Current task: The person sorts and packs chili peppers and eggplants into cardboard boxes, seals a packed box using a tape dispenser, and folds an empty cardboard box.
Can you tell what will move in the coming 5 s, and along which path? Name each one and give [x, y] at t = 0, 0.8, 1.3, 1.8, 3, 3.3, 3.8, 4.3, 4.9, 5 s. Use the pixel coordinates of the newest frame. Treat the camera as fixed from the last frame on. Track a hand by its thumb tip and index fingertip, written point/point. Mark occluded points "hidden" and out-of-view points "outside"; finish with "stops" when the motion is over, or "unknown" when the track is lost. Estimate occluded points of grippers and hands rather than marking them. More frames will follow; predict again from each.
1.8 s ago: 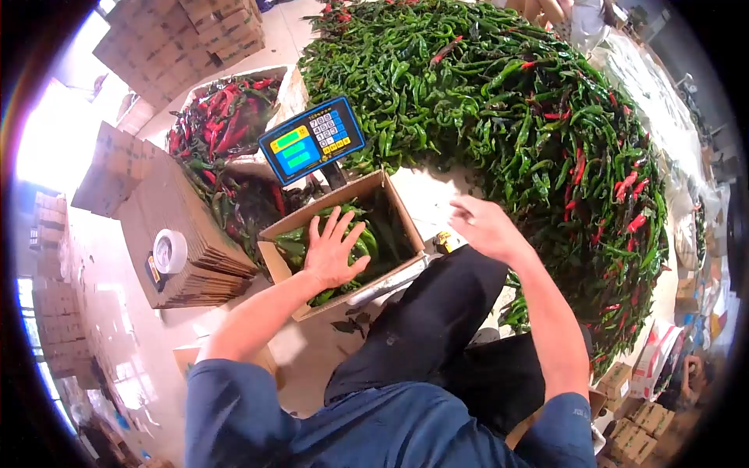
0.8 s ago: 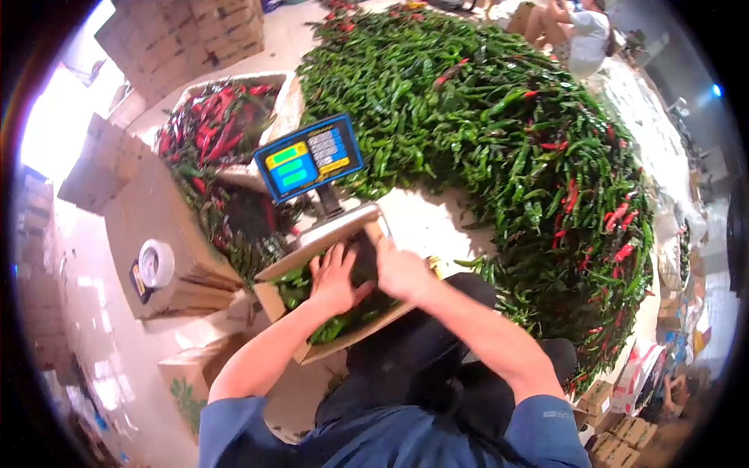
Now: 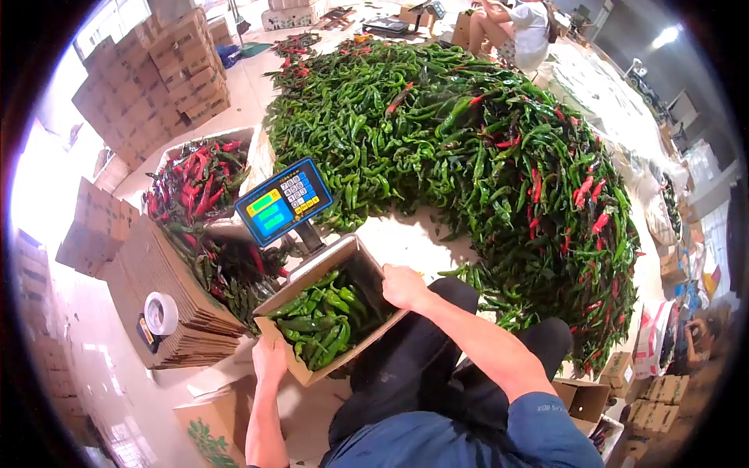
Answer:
cardboard box of green peppers: [330, 310] [329, 299] [321, 293] [324, 303] [330, 313] [331, 313] [331, 314] [322, 304] [331, 307] [331, 305]
left hand: [279, 341]/[274, 336] [276, 325]/[270, 323] [266, 315]/[260, 312] [271, 325]/[266, 319] [349, 322]/[343, 288] [350, 320]/[349, 290] [354, 338]/[351, 297] [345, 318]/[348, 292] [346, 334]/[326, 301] [345, 334]/[326, 302]
right hand: [384, 282]/[389, 278] [387, 271]/[392, 266] [384, 263]/[390, 256] [385, 275]/[391, 271] [361, 312]/[362, 265] [371, 306]/[351, 266] [378, 308]/[355, 273] [360, 315]/[348, 279] [357, 309]/[377, 268] [364, 302]/[378, 273]

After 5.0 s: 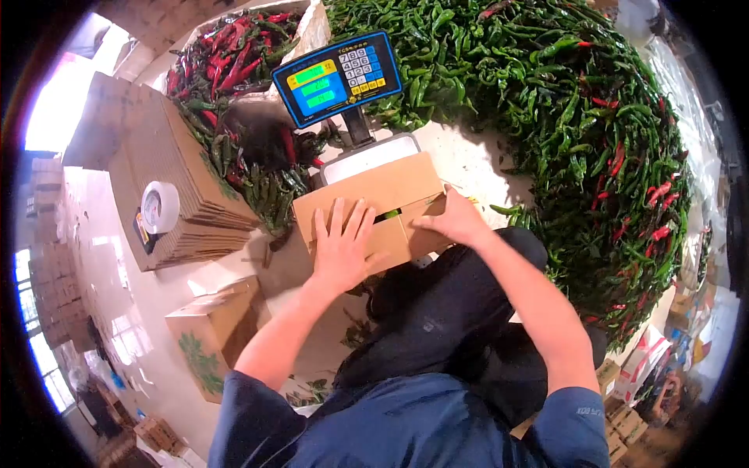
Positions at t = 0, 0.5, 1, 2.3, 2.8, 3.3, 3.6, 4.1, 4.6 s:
cardboard box of green peppers: [374, 216] [368, 211] [364, 210] [378, 194] [385, 192] [378, 190] stops
yellow tape dispenser: [471, 211] [471, 211] [468, 220] [398, 184] [381, 187] [368, 194] [386, 192] [374, 198] [338, 206]
left hand: [383, 257]/[369, 212] [396, 217]/[392, 184] [410, 208]/[411, 169] [366, 168]/[352, 152] [359, 175]/[354, 157] [309, 178]/[324, 178] [330, 191]/[343, 185] [224, 206]/[228, 216] [288, 202]/[297, 207]
right hand: [417, 223]/[439, 191] [484, 234]/[494, 220] [468, 235]/[473, 232] [425, 204]/[424, 174] [416, 211]/[407, 176] [410, 181]/[398, 178] [414, 200]/[412, 179] [413, 198]/[407, 179] [389, 203]/[387, 178]

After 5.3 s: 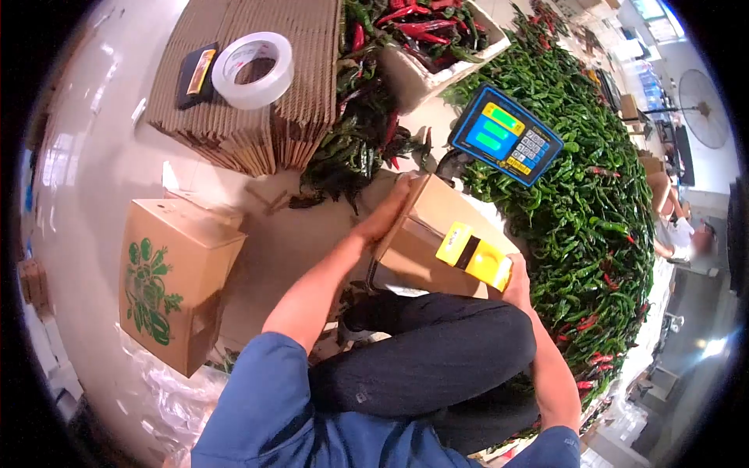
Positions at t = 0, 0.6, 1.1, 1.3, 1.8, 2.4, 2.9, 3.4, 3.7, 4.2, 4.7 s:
cardboard box of green peppers: [442, 239] [449, 242] [448, 242] [448, 244] [450, 250] [468, 254] [493, 270] [514, 294] [515, 295] [465, 263] [433, 240]
yellow tape dispenser: [475, 257] [467, 258] [473, 262] [496, 276] [505, 291] [506, 298] [499, 290] [484, 281] [486, 277] [529, 296] [497, 263]
left hand: [408, 177]/[424, 180] [413, 253]/[457, 203] [414, 245]/[455, 214] [418, 251]/[455, 217] [480, 293]/[513, 256] [485, 290]/[509, 260] [500, 308]/[526, 274] [502, 297]/[526, 275] [508, 287]/[529, 271] [438, 198]/[424, 176] [386, 207]/[385, 209]
right hand: [486, 275]/[502, 257] [485, 281]/[500, 259] [494, 285]/[511, 261] [519, 297]/[530, 279] [530, 309]/[534, 299] [520, 312]/[528, 302] [497, 295]/[509, 277] [482, 280]/[485, 274] [473, 285]/[477, 278] [527, 303]/[525, 299] [499, 264]/[487, 250]

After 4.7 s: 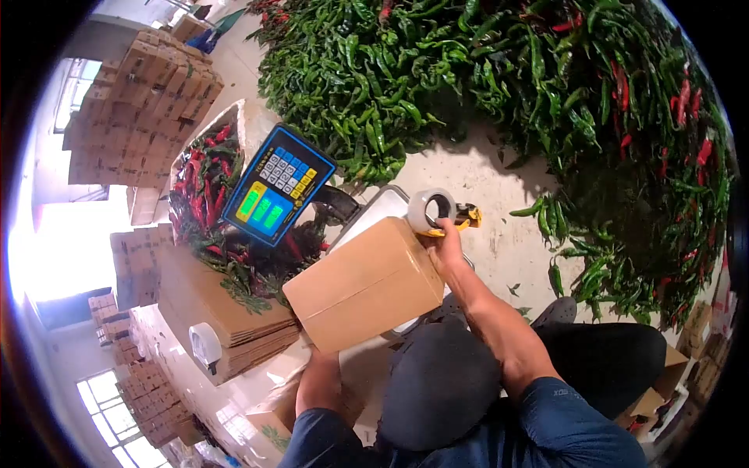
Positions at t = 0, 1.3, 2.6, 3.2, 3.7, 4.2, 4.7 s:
cardboard box of green peppers: [363, 283] [361, 279] [413, 277] [378, 273] [383, 276] [401, 273] [391, 275]
yellow tape dispenser: [441, 214] [464, 309] [512, 300] [475, 291] [500, 292] [492, 289] [490, 256]
left hand: [316, 306]/[330, 297] [283, 279]/[278, 271] [421, 303]/[472, 297] [321, 255]/[310, 260] [328, 305]/[340, 295] [380, 319]/[395, 295] [372, 320]/[387, 303]
right hand: [438, 217]/[420, 218] [477, 316]/[456, 279] [520, 305]/[485, 277] [475, 304]/[477, 256] [505, 295]/[470, 277] [495, 296]/[465, 263] [493, 253]/[482, 254]

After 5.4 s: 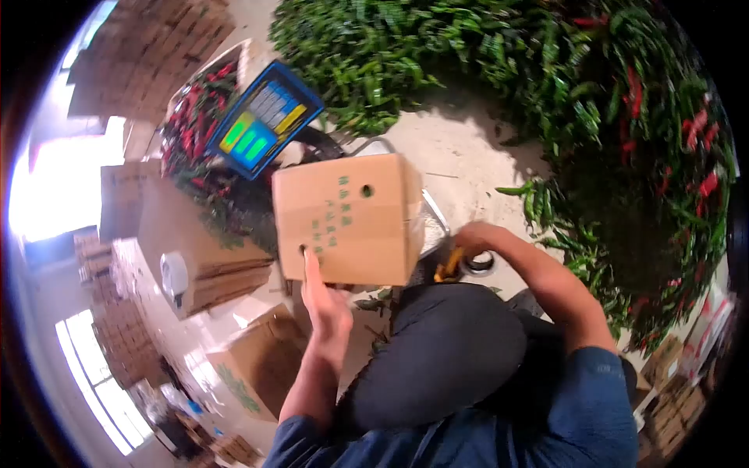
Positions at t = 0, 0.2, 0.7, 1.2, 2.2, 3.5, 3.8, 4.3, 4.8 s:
cardboard box of green peppers: [348, 220] [327, 234] [352, 230] [320, 282] [204, 425] [220, 403] [217, 405] [213, 399] [218, 398]
yellow tape dispenser: [463, 263] [475, 251] [475, 251] hidden hidden hidden hidden hidden hidden
left hand: [312, 254]/[329, 242] [302, 257]/[290, 256] [279, 308]/[274, 293] [280, 293]/[273, 283] [247, 425]/[248, 411] [265, 415]/[268, 406] [260, 412]/[263, 403] [255, 407]/[258, 400] [252, 408]/[255, 401]
right hand: [469, 260]/[462, 251] [474, 208]/[479, 195] [409, 209]/[401, 187] [407, 196]/[405, 207] [183, 403]/[170, 378] [209, 355]/[219, 352] [201, 356]/[213, 365] [197, 349]/[207, 355] [209, 345]/[213, 343]

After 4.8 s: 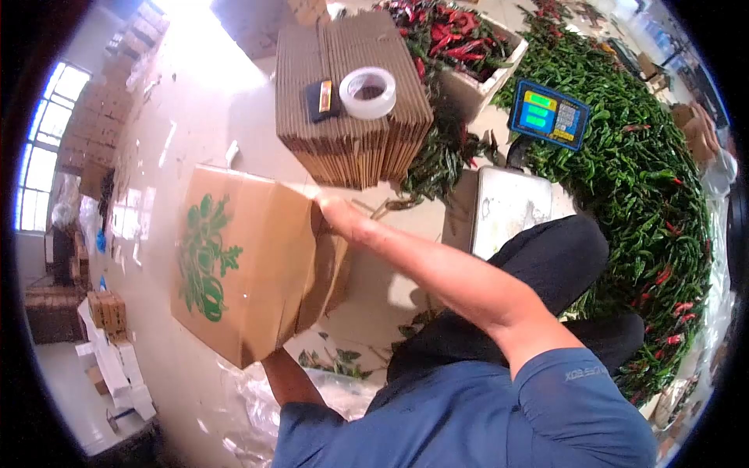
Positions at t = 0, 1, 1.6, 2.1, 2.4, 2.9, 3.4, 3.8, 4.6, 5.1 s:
empty foldable cardboard box: hidden hidden hidden hidden [275, 60] hidden [598, 241] [583, 230] [587, 227] [581, 194]
left hand: [239, 303]/[245, 296] [433, 137]/[420, 118] [274, 102]/[267, 105] [267, 143]/[262, 147] [243, 78]/[240, 83] unknown
right hand: [316, 193]/[306, 195] [604, 262]/[603, 257] [585, 307]/[589, 294] [582, 310]/[582, 303] [586, 300]/[588, 286] [650, 271]/[654, 257] [659, 249]/[650, 246] [639, 248]/[633, 245] [628, 193]/[628, 176] [619, 169]/[614, 161]

